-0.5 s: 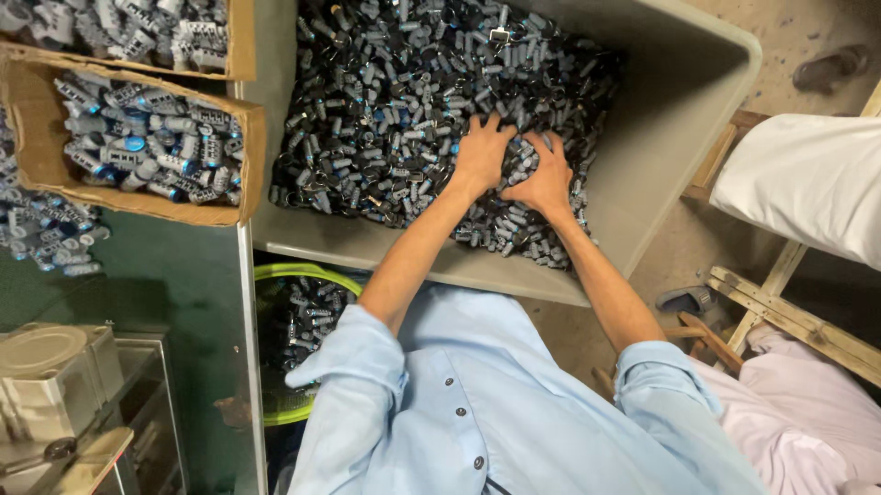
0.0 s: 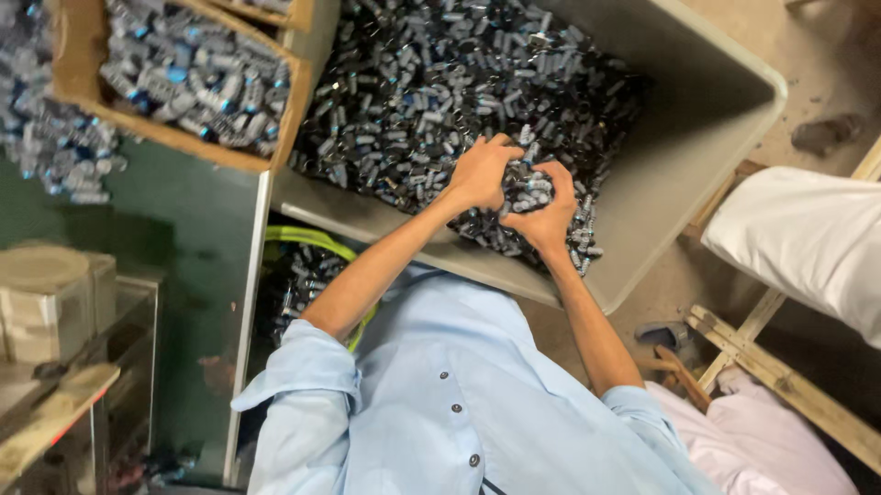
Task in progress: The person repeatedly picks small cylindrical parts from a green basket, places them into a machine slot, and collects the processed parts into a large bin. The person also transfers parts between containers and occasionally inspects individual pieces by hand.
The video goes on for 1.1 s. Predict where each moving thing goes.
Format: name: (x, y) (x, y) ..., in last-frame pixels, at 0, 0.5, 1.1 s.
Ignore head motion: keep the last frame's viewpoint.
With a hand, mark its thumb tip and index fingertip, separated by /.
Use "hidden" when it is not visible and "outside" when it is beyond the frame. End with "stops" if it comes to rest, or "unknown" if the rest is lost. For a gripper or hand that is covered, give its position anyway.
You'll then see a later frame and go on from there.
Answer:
handful of small grey cylindrical parts: (526, 187) (458, 239) (294, 320)
left hand: (504, 205)/(532, 149) (446, 270)/(441, 219) (303, 323)/(248, 316)
right hand: (486, 197)/(531, 144) (444, 287)/(455, 223) (309, 328)/(259, 297)

